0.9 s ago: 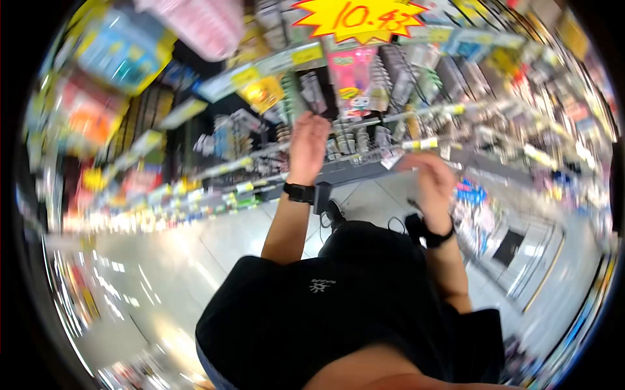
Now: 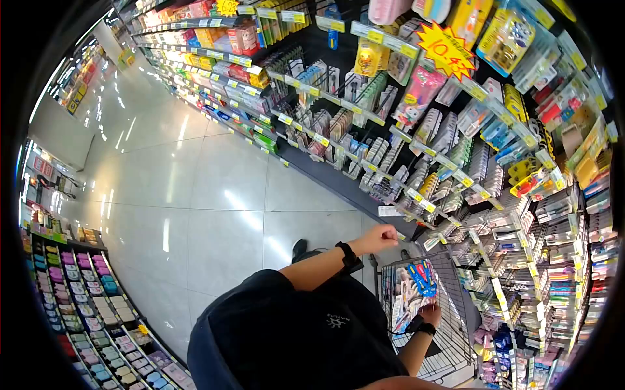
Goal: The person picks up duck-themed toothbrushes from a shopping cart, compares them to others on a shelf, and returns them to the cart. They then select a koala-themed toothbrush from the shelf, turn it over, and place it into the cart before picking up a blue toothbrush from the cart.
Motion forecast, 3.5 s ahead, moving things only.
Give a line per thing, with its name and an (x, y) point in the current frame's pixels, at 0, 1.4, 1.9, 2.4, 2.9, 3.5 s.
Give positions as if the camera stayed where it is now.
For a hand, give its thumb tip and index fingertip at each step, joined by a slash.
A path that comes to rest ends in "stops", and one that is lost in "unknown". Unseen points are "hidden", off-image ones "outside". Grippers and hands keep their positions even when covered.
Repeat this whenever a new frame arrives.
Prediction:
left hand: (397, 242)/(394, 239) (251, 231)/(252, 226) (351, 240)/(348, 237) (411, 263)/(409, 257) (414, 263)/(411, 262) (414, 263)/(411, 262)
right hand: (437, 301)/(434, 303) (383, 304)/(380, 303) (414, 323)/(412, 322) (441, 297)/(440, 296) (436, 281)/(431, 293) (427, 282)/(426, 289)

